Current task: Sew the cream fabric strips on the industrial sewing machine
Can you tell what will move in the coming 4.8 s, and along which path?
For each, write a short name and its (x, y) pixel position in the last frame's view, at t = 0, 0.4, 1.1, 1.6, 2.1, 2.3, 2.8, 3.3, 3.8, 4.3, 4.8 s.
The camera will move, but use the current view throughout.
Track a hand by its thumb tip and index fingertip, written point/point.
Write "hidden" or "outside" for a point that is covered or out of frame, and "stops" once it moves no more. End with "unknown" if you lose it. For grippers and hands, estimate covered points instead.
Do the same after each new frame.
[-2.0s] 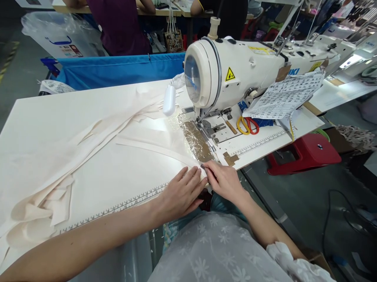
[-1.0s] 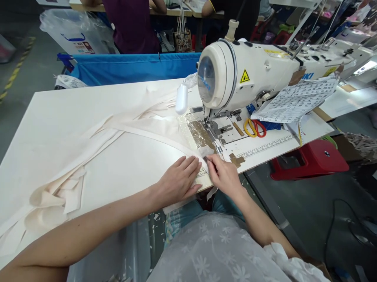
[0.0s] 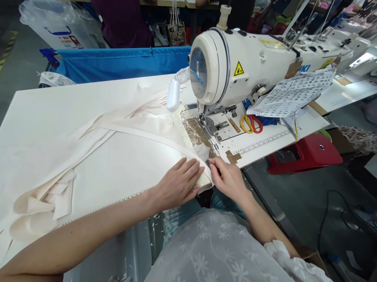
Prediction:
cream fabric strip with sheer panel: (181, 149) (179, 146) (173, 143) (172, 142) (172, 143) (172, 143) (173, 144) (167, 138) (167, 139) (168, 140) (170, 141)
small flat metal tool: (208, 162) (206, 163) (200, 157) (197, 157) (202, 161) (202, 161) (209, 169) (196, 155) (205, 162) (201, 159) (218, 163)
left hand: (201, 186)/(204, 169) (202, 189)/(205, 170) (197, 187)/(196, 164) (197, 191)/(197, 165) (198, 191)/(201, 169) (199, 192)/(202, 170) (200, 189)/(200, 167) (196, 182)/(196, 163) (197, 183)/(196, 162) (197, 191)/(199, 167) (198, 184)/(196, 164)
right hand: (212, 165)/(208, 165) (211, 167)/(207, 166) (204, 161)/(199, 159) (202, 161)/(198, 161) (207, 164)/(202, 163) (206, 164)/(202, 163) (212, 171)/(208, 171) (200, 157)/(196, 156) (208, 163)/(204, 164) (204, 162)/(201, 161) (220, 168)/(216, 168)

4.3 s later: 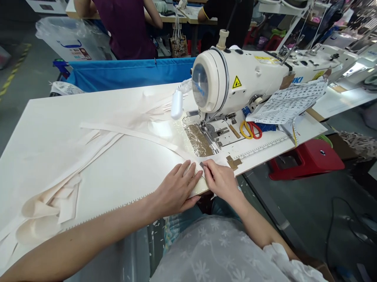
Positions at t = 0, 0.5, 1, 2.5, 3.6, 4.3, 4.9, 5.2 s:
small flat metal tool: (202, 164) (220, 168) (206, 169) (198, 160) (198, 161) (204, 165) (215, 170) (209, 169)
left hand: (199, 196)/(201, 172) (200, 189)/(197, 169) (198, 198)/(202, 174) (199, 189)/(199, 170) (200, 190)/(202, 172) (200, 190)/(205, 174) (202, 190)/(206, 175) (204, 193)/(209, 177)
right hand: (205, 167)/(202, 166) (221, 173)/(217, 173) (210, 172)/(206, 171) (201, 163)/(198, 162) (201, 164)/(198, 163) (207, 168)/(204, 167) (219, 173)/(215, 173) (212, 172)/(208, 171)

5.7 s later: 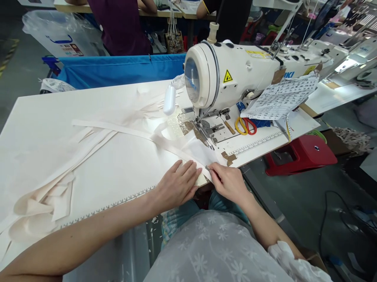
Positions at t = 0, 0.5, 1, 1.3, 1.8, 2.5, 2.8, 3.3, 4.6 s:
cream fabric strip with sheer panel: (170, 146) (164, 144) (165, 143) (164, 143) (163, 143) (164, 144) (164, 144) (164, 144) (183, 168)
small flat metal tool: (208, 168) (198, 159) (208, 166) (207, 159) (203, 163) (209, 167) (213, 171) (213, 170) (221, 172)
left hand: (198, 183)/(200, 169) (197, 183)/(199, 167) (197, 182)/(199, 167) (198, 184)/(202, 168) (198, 185)/(204, 170) (202, 189)/(208, 173) (203, 189)/(208, 174) (205, 191)/(211, 176) (144, 152)/(143, 155)
right hand: (211, 170)/(208, 170) (203, 160)/(199, 160) (211, 166)/(208, 167) (211, 163)/(207, 162) (208, 166)/(205, 166) (212, 169)/(209, 169) (217, 174)/(214, 175) (218, 172)/(214, 173) (224, 177)/(222, 177)

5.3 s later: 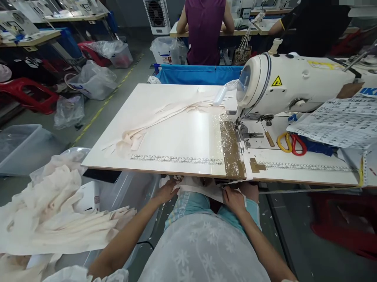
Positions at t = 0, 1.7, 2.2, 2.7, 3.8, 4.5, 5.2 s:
cream fabric strip with sheer panel: (199, 188) (230, 153) (233, 160) (230, 164) (236, 162) (238, 163) (240, 163)
small flat metal tool: hidden hidden hidden hidden (205, 136) (209, 140) (213, 145)
left hand: (181, 189)/(181, 183) (171, 141)/(175, 145) (213, 149)/(218, 150) (208, 164)/(213, 153) (208, 164)/(206, 145) (207, 163)/(208, 145) (207, 164)/(211, 149)

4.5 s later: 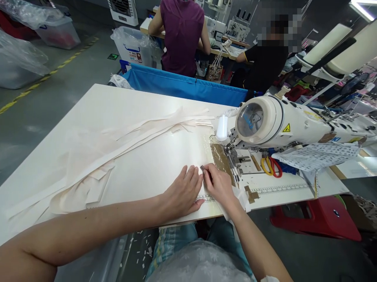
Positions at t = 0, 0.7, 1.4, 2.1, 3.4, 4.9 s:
cream fabric strip with sheer panel: (239, 198) (242, 198) (213, 186) (216, 187) (208, 173) (214, 176)
small flat metal tool: (203, 168) (209, 175) (219, 183) (221, 193) (210, 178) (222, 191)
left hand: (203, 199)/(201, 175) (205, 201)/(205, 180) (204, 202)/(207, 185) (206, 204)/(211, 188) (208, 207)/(210, 185) (212, 213)/(219, 197)
right hand: (205, 170)/(202, 170) (213, 179)/(208, 178) (223, 187)/(219, 189) (225, 195)/(221, 197) (215, 182)/(210, 181) (227, 194)/(222, 195)

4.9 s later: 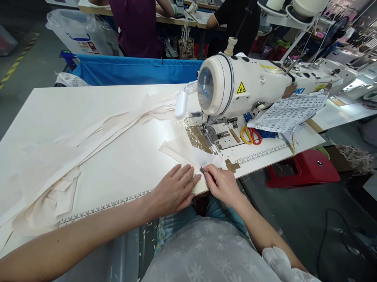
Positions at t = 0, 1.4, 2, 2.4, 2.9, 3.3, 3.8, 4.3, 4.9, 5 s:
cream fabric strip with sheer panel: (191, 158) (191, 152) (190, 150) (190, 151) (190, 152) (190, 152) (187, 148) (186, 146) (184, 145) (183, 144)
small flat metal tool: (202, 170) (203, 168) (201, 166) (207, 166) (212, 169) (206, 170) (208, 169) (206, 163) (214, 170) (211, 170)
left hand: (194, 192)/(200, 177) (194, 182)/(198, 169) (196, 187)/(201, 173) (195, 187)/(201, 174) (195, 187)/(201, 174) (195, 188)/(203, 175) (196, 184)/(201, 171) (200, 186)/(204, 173) (200, 190)/(207, 175) (200, 192)/(207, 176)
right hand: (206, 172)/(203, 174) (208, 173)/(206, 175) (205, 168)/(202, 169) (211, 169)/(208, 171) (213, 171)/(210, 174) (209, 173)/(206, 173) (213, 174)/(211, 176) (210, 167)/(206, 166) (218, 175)/(214, 176) (215, 173)/(211, 174)

